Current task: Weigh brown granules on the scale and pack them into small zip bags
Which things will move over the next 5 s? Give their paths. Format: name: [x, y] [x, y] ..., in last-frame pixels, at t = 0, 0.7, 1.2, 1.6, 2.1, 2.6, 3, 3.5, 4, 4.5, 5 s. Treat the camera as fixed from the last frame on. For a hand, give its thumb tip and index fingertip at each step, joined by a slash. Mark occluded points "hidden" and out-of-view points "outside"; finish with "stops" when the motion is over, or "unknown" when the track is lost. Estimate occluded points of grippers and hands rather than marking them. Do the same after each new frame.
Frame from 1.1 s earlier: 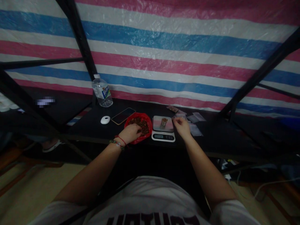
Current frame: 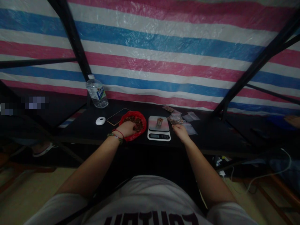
left hand: [135, 131]/[136, 130] [136, 128]/[138, 128] [136, 129]/[138, 128] [146, 122]/[147, 121] [161, 119]/[162, 118] [161, 120]/[162, 119] [158, 117]/[161, 117] [156, 117]/[160, 116] [147, 116]/[151, 114] [132, 124]/[135, 122] [133, 126]/[137, 125]
right hand: [172, 125]/[174, 131] [171, 126]/[174, 132] [171, 126]/[174, 131] [171, 126]/[173, 132] [171, 126]/[173, 132] [171, 126]/[173, 132] [170, 126]/[173, 132] [170, 126]/[173, 132] [177, 124]/[177, 129] [191, 129]/[192, 126] [200, 126]/[199, 124]

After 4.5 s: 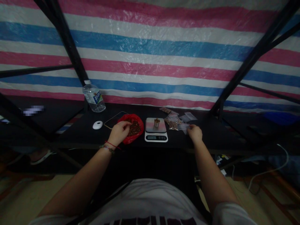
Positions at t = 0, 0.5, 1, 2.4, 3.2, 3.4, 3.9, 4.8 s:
small clear zip bag: [185, 128] [191, 126] [142, 127] [142, 134] [144, 137] [144, 136] [145, 138] [145, 140]
left hand: [128, 126]/[131, 125] [130, 129]/[134, 128] [141, 132]/[141, 123] [146, 136]/[145, 136] [146, 137]/[146, 141] [146, 137]/[146, 141] [145, 140]/[145, 145] [144, 143]/[144, 148]
right hand: [188, 129]/[190, 126] [197, 126]/[196, 123] [150, 125]/[148, 122] [144, 141]/[140, 130] [145, 141]/[143, 137] [146, 139]/[142, 138] [148, 141]/[148, 143] [148, 143]/[144, 145]

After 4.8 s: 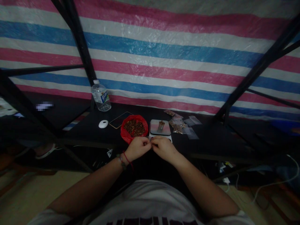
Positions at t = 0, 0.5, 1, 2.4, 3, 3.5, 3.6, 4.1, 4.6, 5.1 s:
small clear measuring cup: [161, 126] [161, 126] [161, 126] [162, 126] [151, 123] [144, 124] [144, 125] [142, 123] [138, 119] [153, 118]
small clear zip bag: [151, 141] [150, 143] [148, 146] [139, 129] [137, 126] [136, 126] [136, 126] [135, 126] [133, 123] [130, 122]
left hand: [150, 144]/[149, 149] [152, 152]/[154, 137] [151, 154]/[155, 141] [145, 134]/[143, 124] [142, 131]/[140, 122] [141, 130]/[138, 122] [141, 130]/[139, 122] [141, 129]/[138, 123] [140, 125]/[137, 120] [132, 119]/[132, 118]
right hand: [153, 145]/[149, 146] [150, 147]/[149, 143] [149, 150]/[146, 147] [161, 128]/[164, 120] [150, 126]/[151, 121] [145, 129]/[144, 123] [145, 128]/[143, 123] [143, 127]/[140, 120] [142, 122]/[138, 113] [153, 122]/[151, 115]

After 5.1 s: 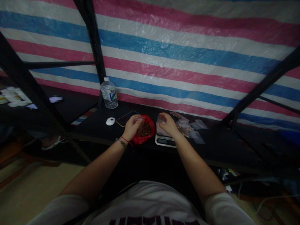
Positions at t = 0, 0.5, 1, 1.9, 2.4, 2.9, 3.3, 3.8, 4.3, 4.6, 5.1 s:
small clear measuring cup: [162, 119] [169, 125] [143, 123] [135, 126] [135, 126] [142, 125] [144, 130] stops
small clear zip bag: [139, 121] [134, 123] [128, 123] [127, 123] [127, 123] [127, 123] [128, 124] [128, 124] [129, 124] [130, 124] [132, 125]
left hand: [141, 119]/[141, 118] [128, 113]/[135, 112] [123, 114]/[128, 114] [121, 116]/[127, 115] [122, 116]/[127, 115] [122, 116]/[127, 115] [123, 116]/[128, 115] [124, 117]/[129, 116] [126, 117]/[130, 117] [127, 117]/[130, 117] [131, 119]/[133, 117]
right hand: [160, 123]/[159, 115] [168, 127]/[169, 120] [141, 125]/[139, 122] [136, 133]/[132, 125] [136, 131]/[132, 126] [143, 128]/[139, 128] [146, 136]/[140, 130] [146, 132]/[141, 131] stops

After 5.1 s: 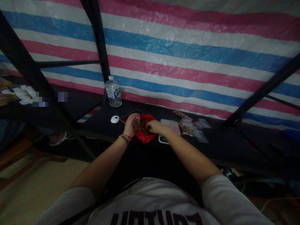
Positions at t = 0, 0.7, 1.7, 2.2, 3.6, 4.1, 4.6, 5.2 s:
small clear measuring cup: [148, 128] [152, 124] [154, 126] [151, 128] [153, 130] [150, 128] [151, 127] [151, 125]
small clear zip bag: [136, 123] [138, 118] [146, 129] [146, 129] [145, 135] [143, 130] [142, 126] [138, 125]
left hand: [135, 117]/[137, 115] [140, 118]/[139, 113] [149, 133]/[146, 132] [149, 132]/[146, 132] [145, 141]/[144, 138] [143, 131]/[143, 133] [144, 128]/[142, 129] [142, 126]/[137, 128]
right hand: [150, 130]/[146, 130] [153, 125]/[148, 124] [156, 128]/[153, 126] [152, 130]/[150, 129] [156, 132]/[152, 132] [152, 131]/[150, 131] [152, 133]/[146, 130] [151, 130]/[147, 125]

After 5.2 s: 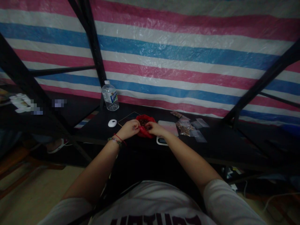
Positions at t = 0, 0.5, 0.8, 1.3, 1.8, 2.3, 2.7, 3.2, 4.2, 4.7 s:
small clear measuring cup: [148, 128] [149, 128] [147, 129] [148, 128] [149, 128] [149, 128] [149, 127] [149, 125] [167, 126] [166, 126]
small clear zip bag: [135, 128] [131, 134] hidden hidden hidden hidden hidden hidden hidden hidden
left hand: [139, 129]/[134, 130] [133, 140]/[131, 137] [141, 137]/[138, 136] [140, 131]/[138, 132] [142, 132]/[139, 133] [143, 131]/[139, 133] [141, 131]/[137, 133] [139, 128]/[144, 122] [140, 133]/[138, 135] [140, 135]/[138, 137]
right hand: [148, 133]/[144, 127] [150, 132]/[147, 129] [148, 133]/[144, 130] [147, 133]/[143, 130] [146, 133]/[144, 130] [147, 133]/[144, 130] [149, 132]/[145, 128] [148, 130]/[147, 123] [165, 125]/[166, 116] [142, 133]/[138, 129]

